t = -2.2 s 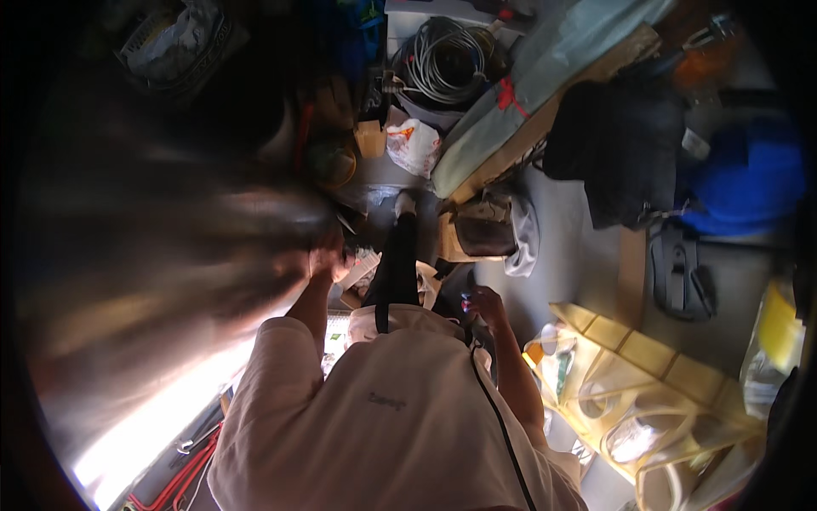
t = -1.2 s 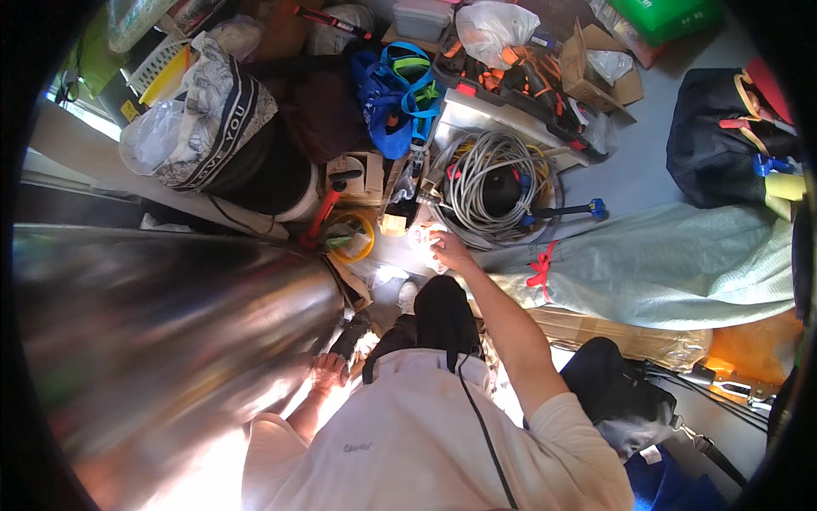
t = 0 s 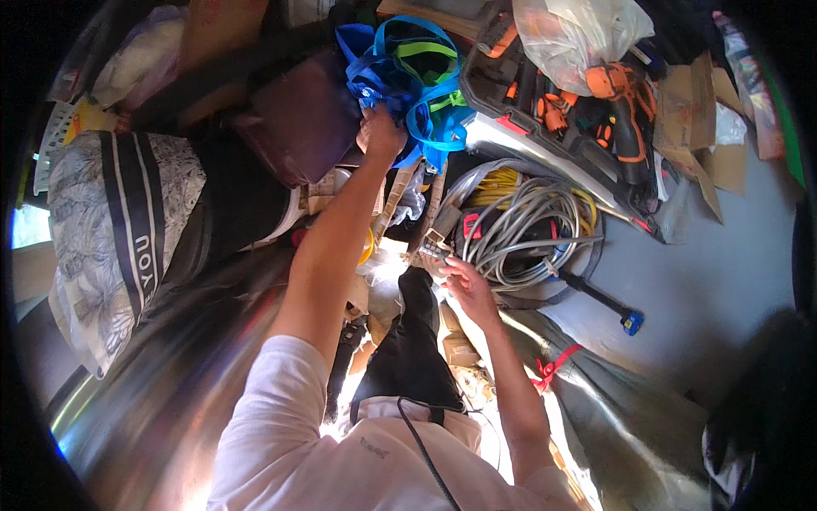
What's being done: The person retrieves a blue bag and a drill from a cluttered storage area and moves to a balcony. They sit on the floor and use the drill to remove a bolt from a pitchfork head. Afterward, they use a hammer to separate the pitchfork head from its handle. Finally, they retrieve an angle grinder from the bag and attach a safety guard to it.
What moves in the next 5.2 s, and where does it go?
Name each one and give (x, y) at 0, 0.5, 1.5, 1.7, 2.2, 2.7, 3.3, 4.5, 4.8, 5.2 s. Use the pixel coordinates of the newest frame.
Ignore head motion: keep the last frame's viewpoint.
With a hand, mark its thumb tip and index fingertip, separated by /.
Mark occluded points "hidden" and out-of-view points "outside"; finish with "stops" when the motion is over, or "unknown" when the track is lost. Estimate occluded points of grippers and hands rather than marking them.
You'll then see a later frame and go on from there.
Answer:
light blue tote bag with green lining: (428, 87) (428, 87) (440, 80) (435, 82) (421, 69) (404, 96) (428, 186) (393, 222) (405, 212) (405, 217)
dark blue tote bag: (373, 89) (367, 116) (369, 99) (371, 97) (364, 120) (354, 122) stops
left hand: (398, 128)/(380, 116) (341, 146)/(344, 164) (420, 156)/(412, 141) (386, 159)/(383, 166) (355, 164)/(348, 178) (358, 173)/(352, 180) (417, 214)/(431, 192) (311, 210)/(331, 207) (365, 248)/(355, 219) (362, 213)/(379, 216)
right hand: (447, 280)/(446, 260) (420, 249)/(419, 234) (441, 163)/(462, 129) (428, 162)/(444, 135) (419, 141)/(421, 137) (388, 207)/(392, 188) (398, 294)/(400, 283) (448, 287)/(438, 264) (457, 266)/(453, 250) (453, 265)/(457, 250)

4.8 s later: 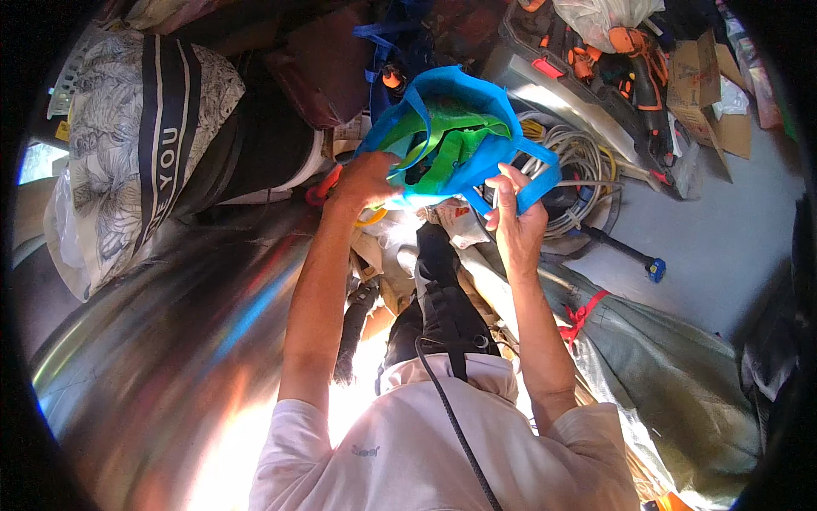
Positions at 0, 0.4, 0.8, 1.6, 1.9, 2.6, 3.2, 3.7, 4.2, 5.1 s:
light blue tote bag with green lining: (447, 138) (450, 139) (455, 137) (328, 359) outside (349, 505) outside outside outside outside
orange and black cordless drill: (641, 66) (641, 66) (641, 66) (656, 120) (502, 211) (442, 259) (395, 296) hidden hidden hidden
left hand: (397, 182)/(387, 154) (409, 130)/(423, 138) (457, 201)/(462, 192) (415, 431)/(401, 425) outside outside outside outside outside outside
right hand: (507, 181)/(498, 172) (502, 181)/(503, 170) (555, 121)/(564, 91) (633, 133)/(640, 135) (503, 226)/(512, 203) (474, 276)/(467, 253) (411, 291)/(409, 273) (406, 288)/(404, 266) (330, 337)/(325, 321) (301, 429)/(299, 420)

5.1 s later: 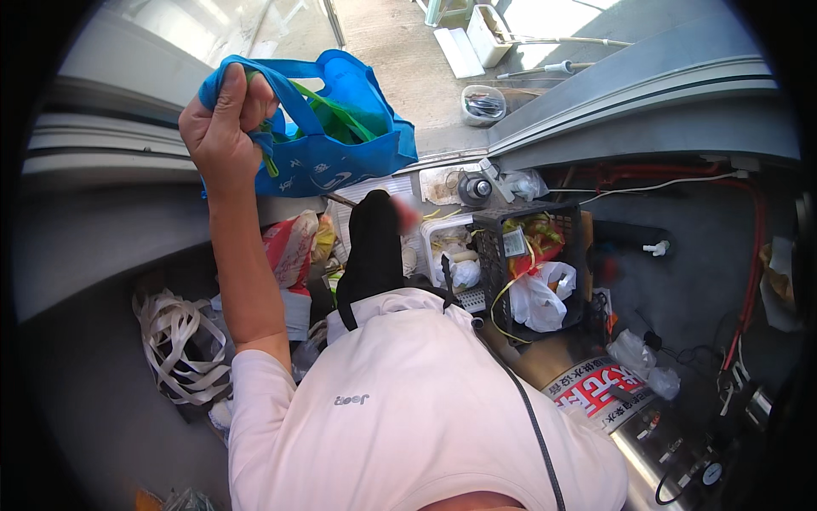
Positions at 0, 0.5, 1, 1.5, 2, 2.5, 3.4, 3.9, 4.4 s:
light blue tote bag with green lining: (325, 128) (365, 72) (390, 1) outside outside outside (299, 12) (315, 23) (329, 47)
orange and black cordless drill: hidden hidden hidden (502, 67) outside outside outside outside (277, 5)
left hand: (227, 76)/(266, 89) (345, 4)/(347, 21) outside outside outside outside outside outside (305, 16)/(311, 12)
right hand: (481, 313)/(486, 316) (479, 223)/(483, 234) (490, 143)/(492, 154) (498, 67)/(500, 76) outside outside outside outside outside/(271, 4)

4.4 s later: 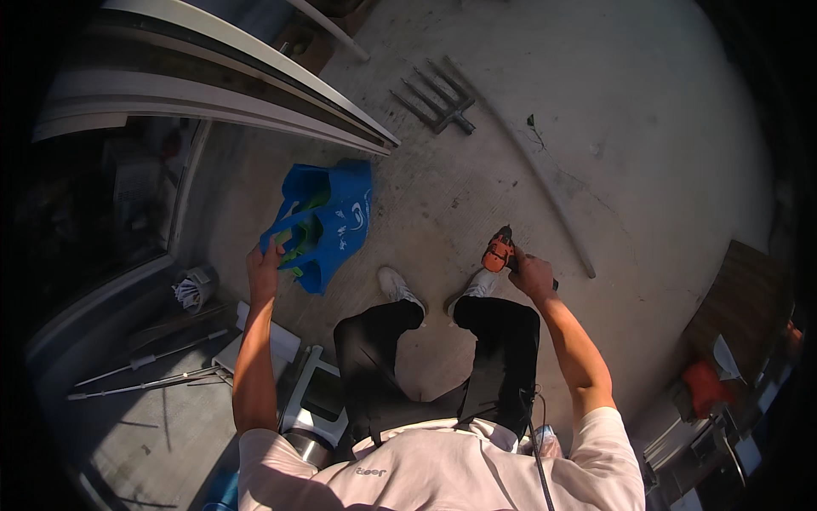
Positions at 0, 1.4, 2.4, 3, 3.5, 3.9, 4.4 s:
light blue tote bag with green lining: (322, 224) (308, 236) stops
orange and black cordless drill: (502, 253) (452, 198) (457, 191) (511, 209) (483, 206) (476, 205) (476, 206)
left hand: (270, 238)/(279, 253) (326, 209)/(295, 200) (337, 185)/(304, 177) (337, 186)/(302, 180) (428, 229)/(422, 230) (477, 118)/(462, 125) (452, 133)/(448, 137)
right hand: (513, 274)/(517, 249) (469, 203)/(454, 181) (476, 197)/(466, 180) (531, 215)/(524, 199) (496, 216)/(495, 198) stops

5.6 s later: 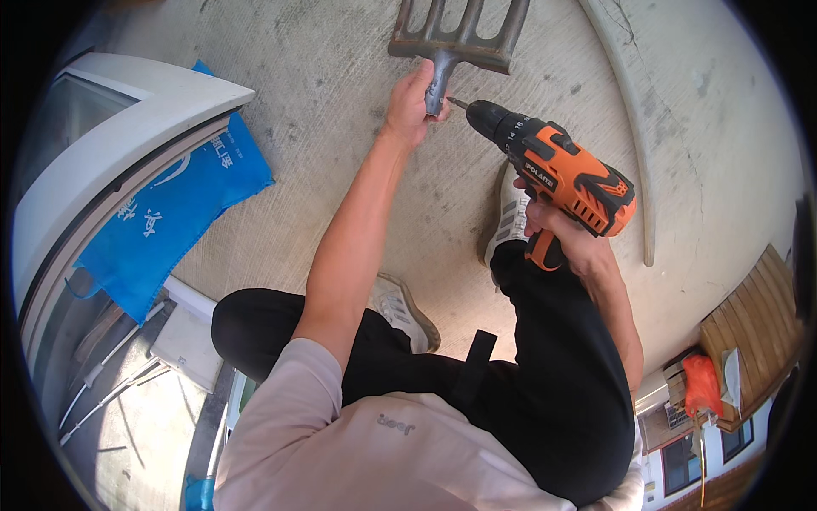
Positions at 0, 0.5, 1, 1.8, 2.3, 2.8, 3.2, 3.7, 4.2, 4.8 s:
orange and black cordless drill: (562, 172) (511, 169) (507, 163) (497, 158) (525, 151) (511, 145) (498, 154) (502, 150) (581, 153) (552, 135)
metal pitchfork head: (453, 41) (428, 38) (437, 42) (449, 52) (451, 52) (451, 54) (447, 53) (446, 53) (440, 44) (447, 41)
small metal screw: (446, 98) (446, 98) (446, 98) (446, 98) (446, 98) (434, 109) (434, 111) (436, 110) (441, 101) (441, 101)
left hand: (420, 59)/(446, 81) (397, 57)/(432, 78) (407, 58)/(438, 78) (417, 67)/(443, 87) (421, 65)/(445, 86) (417, 66)/(444, 87) (413, 68)/(443, 87) (413, 67)/(442, 86) (413, 60)/(444, 81) (423, 59)/(442, 81)
right hand: (533, 208)/(523, 179) (517, 205)/(504, 174) (516, 202)/(503, 175) (516, 196)/(507, 176) (527, 176)/(522, 159) (519, 182)/(516, 161) (513, 199)/(508, 173) (521, 198)/(515, 180) (571, 176)/(584, 145) (544, 134)/(549, 113)

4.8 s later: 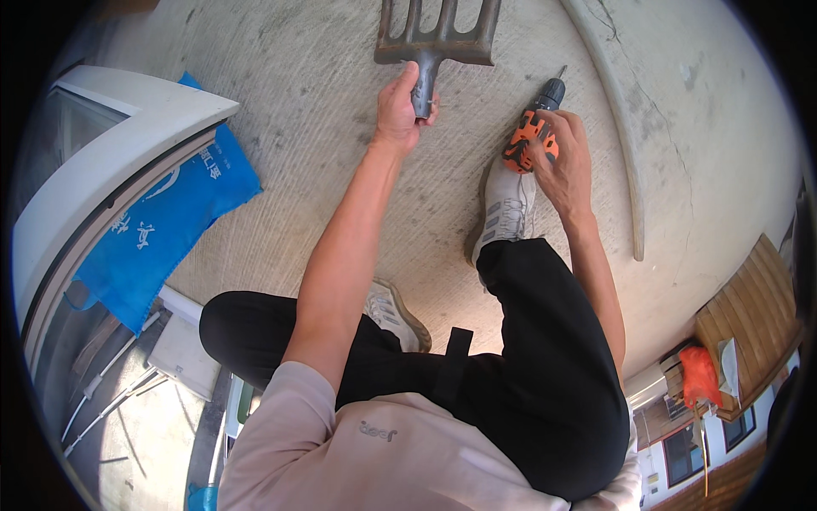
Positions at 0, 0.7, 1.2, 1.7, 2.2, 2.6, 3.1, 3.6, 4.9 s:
orange and black cordless drill: (532, 138) (558, 121) (558, 121) (558, 121) (540, 131) (555, 135) (527, 165) (514, 174) (500, 151)
metal pitchfork head: (434, 43) (447, 44) (436, 44) (351, 56) (365, 72) (357, 52) (378, 63) (403, 51) (414, 57)
small metal screw: (431, 103) (444, 104) (458, 105) hidden hidden hidden hidden hidden hidden
left hand: (410, 62)/(430, 84) (429, 61)/(440, 82) (420, 62)/(424, 88) (346, 79)/(364, 101) (361, 96)/(387, 102) (389, 80)/(386, 88) (389, 76)/(391, 83) (411, 74)/(412, 78) (422, 80)/(422, 81)
right hand: (531, 135)/(536, 114) (447, 103)/(454, 104) (471, 103)/(474, 98) (528, 76)/(527, 54) (554, 169)/(570, 125) (535, 171)/(552, 143) (495, 201)/(495, 187) (501, 209)/(501, 196) (506, 191)/(500, 181)

